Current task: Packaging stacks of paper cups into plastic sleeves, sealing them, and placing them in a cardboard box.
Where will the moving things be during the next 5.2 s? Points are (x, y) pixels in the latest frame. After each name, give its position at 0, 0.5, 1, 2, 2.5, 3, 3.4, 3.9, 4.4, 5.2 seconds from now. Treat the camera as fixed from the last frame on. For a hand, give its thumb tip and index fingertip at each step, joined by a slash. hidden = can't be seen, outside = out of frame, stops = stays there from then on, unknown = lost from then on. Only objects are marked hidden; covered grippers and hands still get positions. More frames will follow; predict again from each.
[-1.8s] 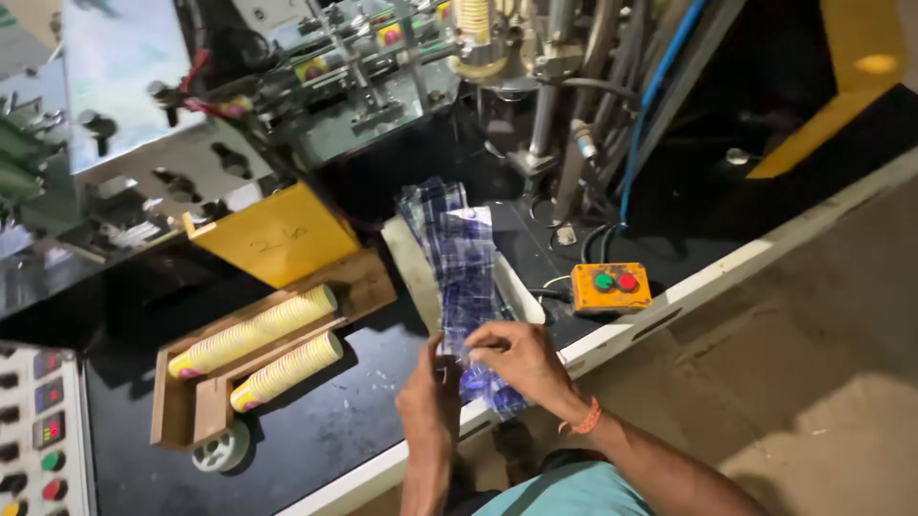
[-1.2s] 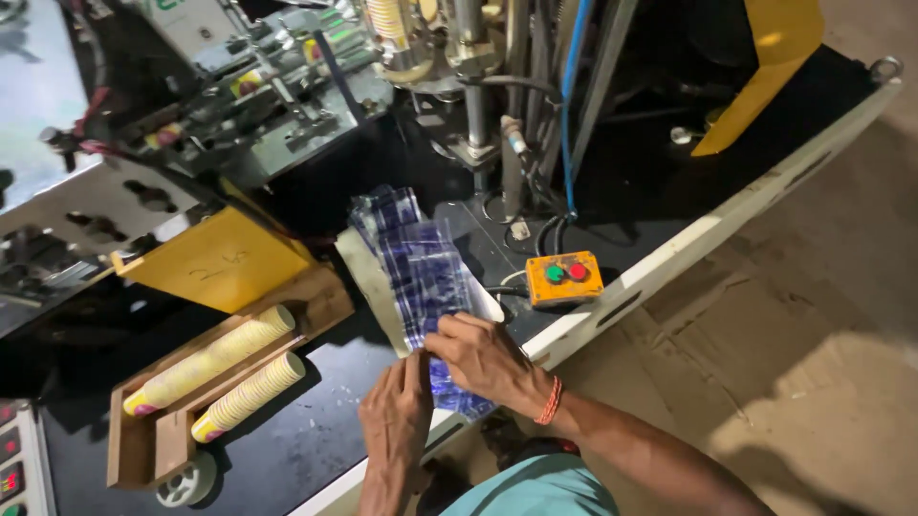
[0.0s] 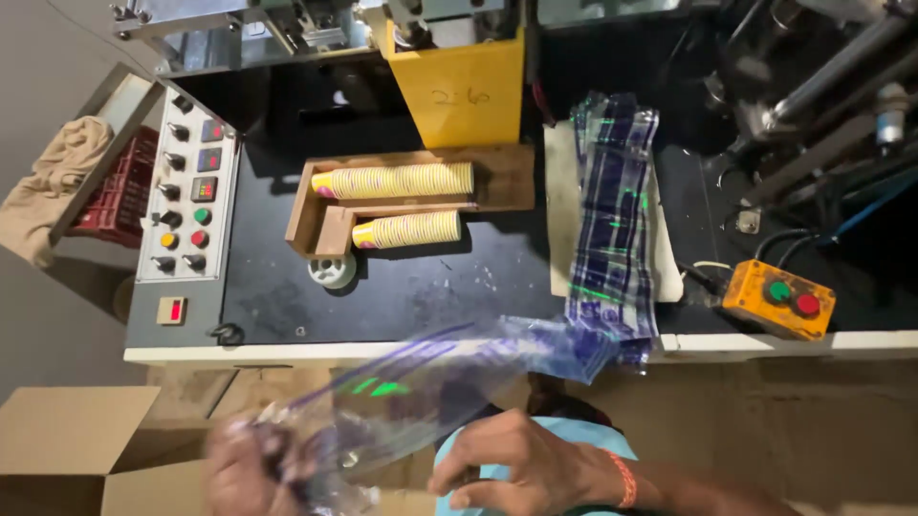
clear plastic sleeve with purple print: (423, 390) hidden hidden hidden hidden (376, 465) (351, 440) (290, 480) outside outside
long stack of yellow paper cups: (393, 181) (393, 181) (393, 181) (366, 267) (407, 406) outside outside outside outside outside
right hand: (461, 482)/(454, 469) (474, 343)/(455, 312) (549, 241)/(593, 211) (415, 349)/(423, 294) (417, 420)/(436, 343) (411, 500)/(423, 408) outside/(350, 455) outside/(318, 479) outside outside

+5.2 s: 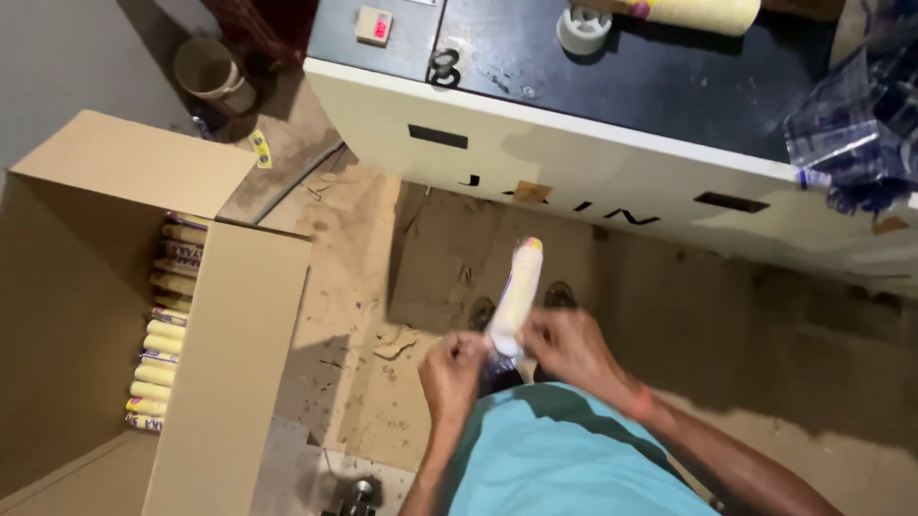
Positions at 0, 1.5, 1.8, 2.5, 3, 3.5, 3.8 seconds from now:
clear plastic sleeve with purple print: (512, 304) (400, 308) (335, 348) (439, 416) (422, 345) (431, 335) (460, 302)
long stack of yellow paper cups: (516, 297) (412, 325) (335, 348) (433, 446) (405, 344) (420, 337) hidden
left hand: (491, 354)/(487, 353) (300, 170)/(316, 178) (331, 215)/(321, 185) (434, 347)/(432, 348) (453, 354)/(443, 330) (470, 336)/(463, 326) (456, 292)/(448, 281)
right hand: (533, 344)/(537, 349) (407, 114)/(420, 132) (431, 212)/(436, 225) (462, 356)/(443, 342) (469, 341)/(464, 336) (483, 318)/(474, 312) (472, 288)/(479, 301)

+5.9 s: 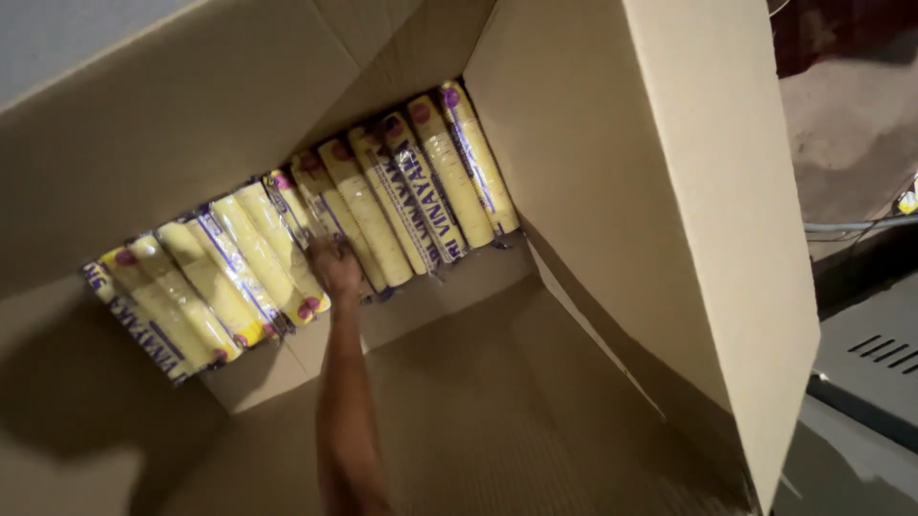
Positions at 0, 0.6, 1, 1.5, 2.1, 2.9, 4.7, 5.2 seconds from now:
clear plastic sleeve with purple print: (310, 229) (381, 289) hidden hidden hidden hidden hidden hidden
long stack of yellow paper cups: (310, 229) (381, 289) hidden hidden hidden hidden hidden hidden
left hand: (340, 235)/(329, 227) (433, 362)/(431, 334) outside outside outside outside unknown

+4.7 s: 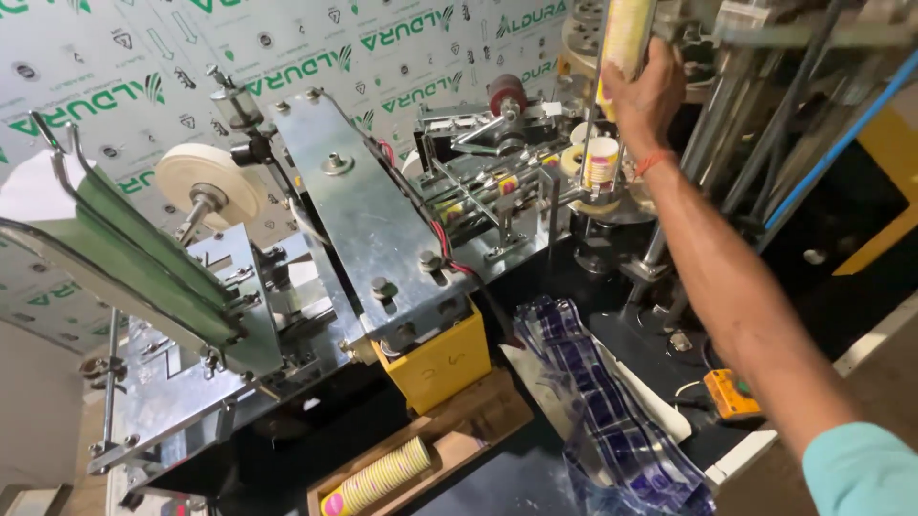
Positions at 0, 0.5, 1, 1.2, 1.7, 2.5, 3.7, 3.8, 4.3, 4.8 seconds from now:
stack of yellow paper cups with pink spot: (377, 477) (377, 477) (377, 477) (377, 477) (377, 477) (376, 478) (385, 473) (387, 474) (396, 467) (396, 467)
stack of yellow paper cups: (625, 43) outside (590, 24) (552, 86) (487, 423) (513, 395) (485, 407) (490, 408) (504, 400) (485, 413)
pile of purple printed plastic sleeves: (602, 401) (602, 401) (602, 401) (602, 401) (602, 401) (602, 401) (602, 401) (602, 401) (619, 387) (596, 380)
right hand: (606, 69)/(636, 60) outside unknown

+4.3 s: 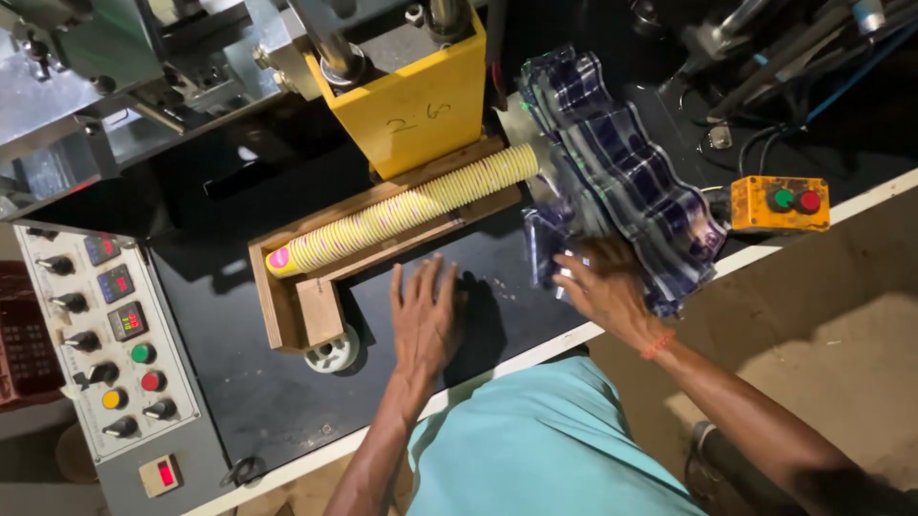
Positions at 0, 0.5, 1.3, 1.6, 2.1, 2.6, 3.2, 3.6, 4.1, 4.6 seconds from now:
stack of yellow paper cups: (488, 175) (462, 187) (458, 185) (478, 174) (505, 164) (505, 219) (404, 281) stops
clear plastic sleeve with purple print: hidden hidden hidden hidden hidden hidden (511, 232) (553, 260) (631, 259) (638, 298)
left hand: (460, 294)/(447, 262) (425, 285)/(421, 267) (422, 233)/(403, 188) (452, 211)/(429, 184) (458, 199)/(457, 168) (453, 275)/(446, 241) (410, 336)/(407, 299) (510, 323)/(469, 252) (549, 289)/(534, 256) (590, 385)/(590, 379)
right hand: (560, 277)/(561, 259) (476, 198)/(472, 180) (471, 216)/(448, 172) (453, 211)/(435, 169) (513, 172)/(525, 125) (531, 209)/(534, 166) (517, 243)/(528, 218) (580, 273)/(582, 272) (672, 202)/(663, 199) (673, 190)/(695, 178)

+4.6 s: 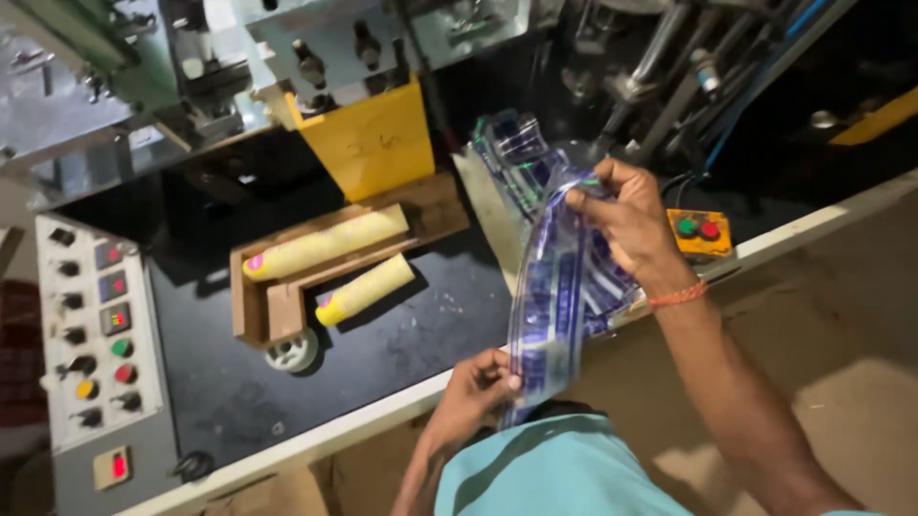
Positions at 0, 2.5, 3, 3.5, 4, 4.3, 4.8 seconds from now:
stack of yellow paper cups with pink spot: (326, 244) (326, 244) (326, 244) (326, 244) (326, 244) (344, 242) (323, 231)
clear plastic sleeve with purple print: (552, 294) outside outside outside (337, 466) (309, 358) (293, 416)
left hand: (520, 380)/(521, 376) outside outside outside (291, 398)/(290, 389) (279, 279)/(265, 255) unknown
right hand: (569, 199)/(584, 190) outside outside outside (405, 405)/(400, 372) (430, 238)/(423, 230) (419, 239)/(394, 206)

